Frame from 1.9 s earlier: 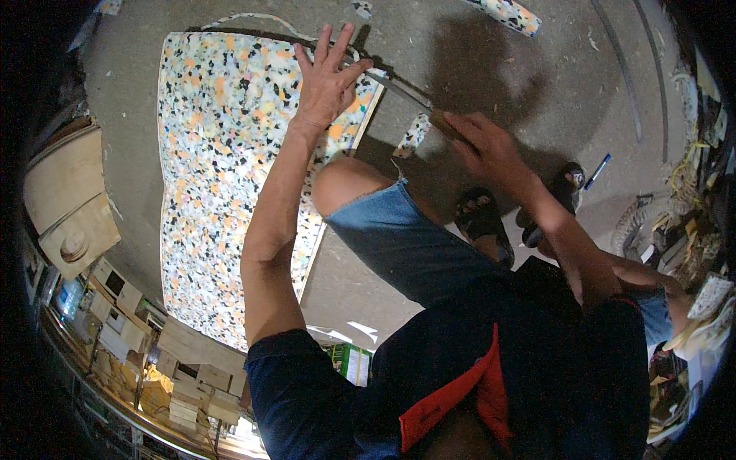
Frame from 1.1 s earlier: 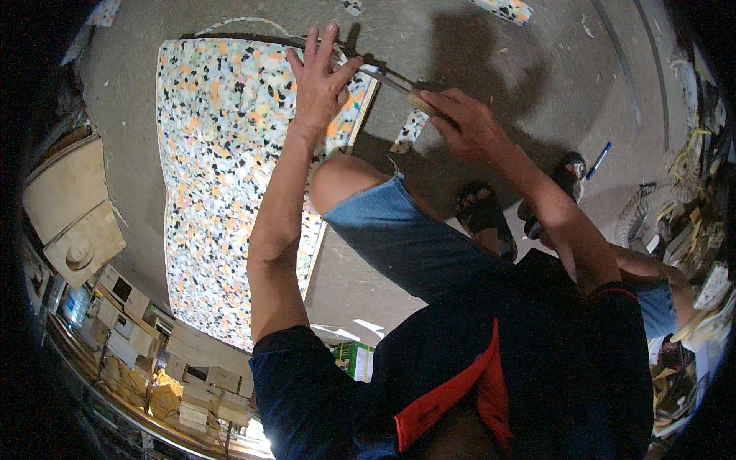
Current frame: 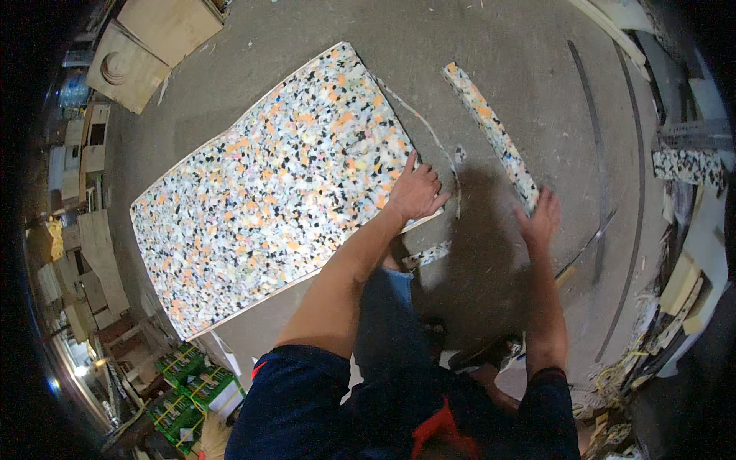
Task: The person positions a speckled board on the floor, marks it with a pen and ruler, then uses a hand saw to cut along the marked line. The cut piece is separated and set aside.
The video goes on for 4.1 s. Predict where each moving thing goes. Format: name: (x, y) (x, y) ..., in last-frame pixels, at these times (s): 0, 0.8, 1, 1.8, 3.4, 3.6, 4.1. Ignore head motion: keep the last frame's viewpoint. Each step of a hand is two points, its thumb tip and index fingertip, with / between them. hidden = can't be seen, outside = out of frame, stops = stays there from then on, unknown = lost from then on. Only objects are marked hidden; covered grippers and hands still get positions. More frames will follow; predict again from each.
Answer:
large speckled foam board: (282, 190) (261, 218) (284, 222) (288, 210) (315, 226) (387, 164) (426, 224)
long thick speckled foam strip: (491, 132) (423, 95) (472, 118) (596, 228) (335, 441) stops
thin foam trimming: (425, 124) (401, 128) (425, 143) (593, 264) (346, 433) stops
short speckled foam scrap: (428, 255) (467, 206) (483, 226) (548, 301) hidden hidden hidden
left hand: (444, 197)/(430, 190) (454, 189)/(442, 178) (444, 185)/(432, 178) (455, 252)/(452, 242) (332, 401)/(331, 396) (310, 387)/(316, 376) (365, 309)/(355, 297)
right hand: (522, 209)/(548, 191) (444, 153)/(459, 137) (487, 180)/(502, 167) (568, 259)/(572, 248) (420, 217)/(432, 193) (571, 114)/(557, 115) (602, 210)/(611, 200)

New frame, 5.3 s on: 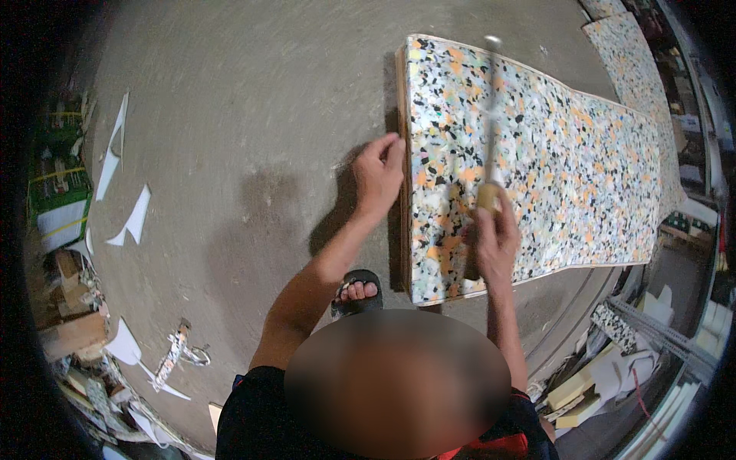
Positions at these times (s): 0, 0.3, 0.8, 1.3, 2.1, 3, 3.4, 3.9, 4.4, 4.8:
long wooden-handled knife: (491, 155) (433, 130) (430, 128) (426, 105) (427, 103) (430, 137) (425, 112) (425, 127) (423, 149) (428, 179)
left hand: (399, 144)/(394, 138) (392, 88)/(390, 91) (398, 48)/(396, 54) (404, 48)/(400, 52) (400, 47)/(398, 50) (387, 57)/(379, 54) (386, 101)/(379, 105) (405, 113)/(397, 116) (403, 119)/(396, 120) (405, 138)/(398, 141)
right hand: (484, 210)/(495, 188) (436, 174)/(448, 152) (435, 172)/(446, 149) (431, 146)/(441, 129) (432, 136)/(442, 117) (436, 174)/(445, 152) (433, 150)/(441, 129) (433, 168)/(441, 147) (431, 193)/(441, 170) (435, 222)/(445, 200)

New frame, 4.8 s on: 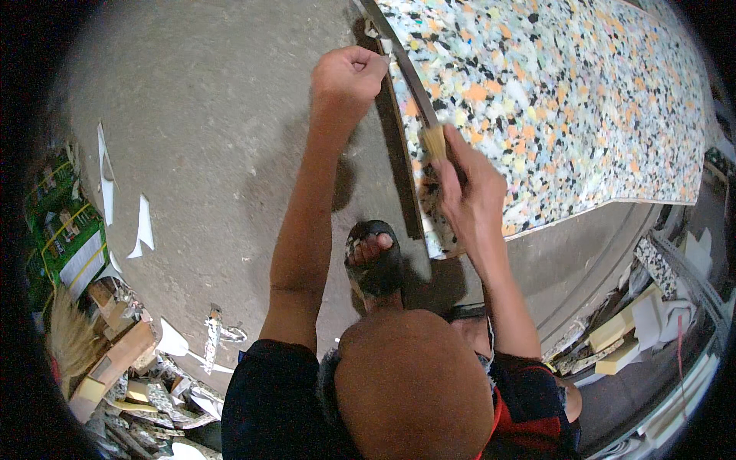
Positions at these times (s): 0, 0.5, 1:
long wooden-handled knife: (424, 106) (421, 115) (433, 156)
left hand: (383, 60)/(378, 66) (390, 74)/(384, 77) (391, 103)/(383, 106)
right hand: (441, 159)/(450, 129) (435, 172)/(445, 140) (448, 211)/(457, 179)

